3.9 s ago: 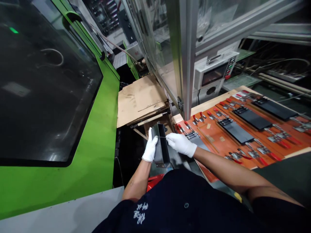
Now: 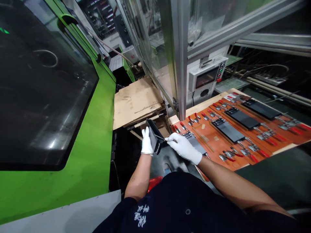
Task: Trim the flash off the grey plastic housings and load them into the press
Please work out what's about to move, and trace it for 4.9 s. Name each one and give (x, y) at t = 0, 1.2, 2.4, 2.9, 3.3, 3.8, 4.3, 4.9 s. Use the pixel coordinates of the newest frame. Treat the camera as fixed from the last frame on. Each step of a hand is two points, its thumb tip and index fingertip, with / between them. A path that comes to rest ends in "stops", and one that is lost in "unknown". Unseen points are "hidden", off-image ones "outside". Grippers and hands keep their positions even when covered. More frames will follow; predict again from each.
dark grey plastic housing: (155, 136) (144, 138) (158, 145) (158, 146) (155, 146) (155, 149) (156, 145) (158, 144)
thin metal trimming knife: (163, 138) (164, 141) (157, 134) (157, 129) (155, 132) (158, 128) stops
left hand: (146, 127)/(143, 129) (133, 131)/(150, 128) (153, 138)/(158, 140) (152, 138)/(157, 140) (151, 138)/(155, 138) (148, 140)/(154, 138) (151, 139)/(156, 137) (149, 137)/(159, 135)
right hand: (168, 141)/(167, 145) (169, 141)/(166, 141) (160, 134)/(160, 139) (158, 134)/(156, 140) (158, 137)/(157, 139) (158, 136)/(160, 138) (160, 133)/(161, 136) (161, 129)/(161, 134)

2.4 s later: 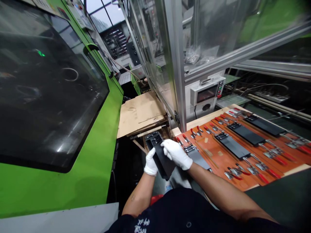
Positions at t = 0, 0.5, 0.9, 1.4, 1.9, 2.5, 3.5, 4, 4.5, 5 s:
dark grey plastic housing: (160, 155) (160, 156) (157, 156) (157, 159) (158, 155) (160, 154) (159, 154) (158, 147) (151, 140) (147, 138)
thin metal trimming knife: (160, 143) (160, 139) (157, 141) (161, 138) (161, 137) (162, 138) (156, 140) (152, 140) (160, 142) (161, 145)
left hand: (155, 147)/(160, 149) (154, 147)/(159, 150) (153, 147)/(158, 148) (151, 149)/(156, 147) (153, 148)/(158, 147) (151, 146)/(162, 145) (154, 146)/(159, 151) (157, 142)/(158, 146) (155, 140)/(141, 130) (155, 143)/(138, 132)
right hand: (162, 144)/(162, 149) (160, 144)/(158, 150) (160, 147)/(160, 149) (161, 146)/(162, 148) (162, 143)/(164, 147) (164, 139)/(163, 144) (157, 143)/(157, 147) (155, 143)/(158, 148) (162, 147)/(164, 154) (165, 149)/(165, 153)

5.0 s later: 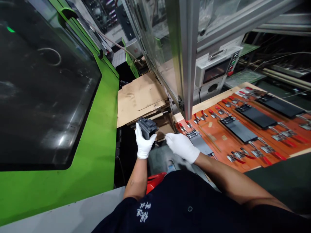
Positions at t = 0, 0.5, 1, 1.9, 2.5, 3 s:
dark grey plastic housing: (147, 129) (133, 143) (138, 139) (143, 130) (143, 125) (143, 116)
thin metal trimming knife: (163, 134) (166, 128) (168, 123) (167, 138) (166, 137) (177, 142)
left hand: (156, 134)/(136, 122) (126, 137)/(131, 133) (123, 134)/(137, 128) (125, 127)/(140, 114) (126, 121)/(143, 108) (118, 112)/(145, 97)

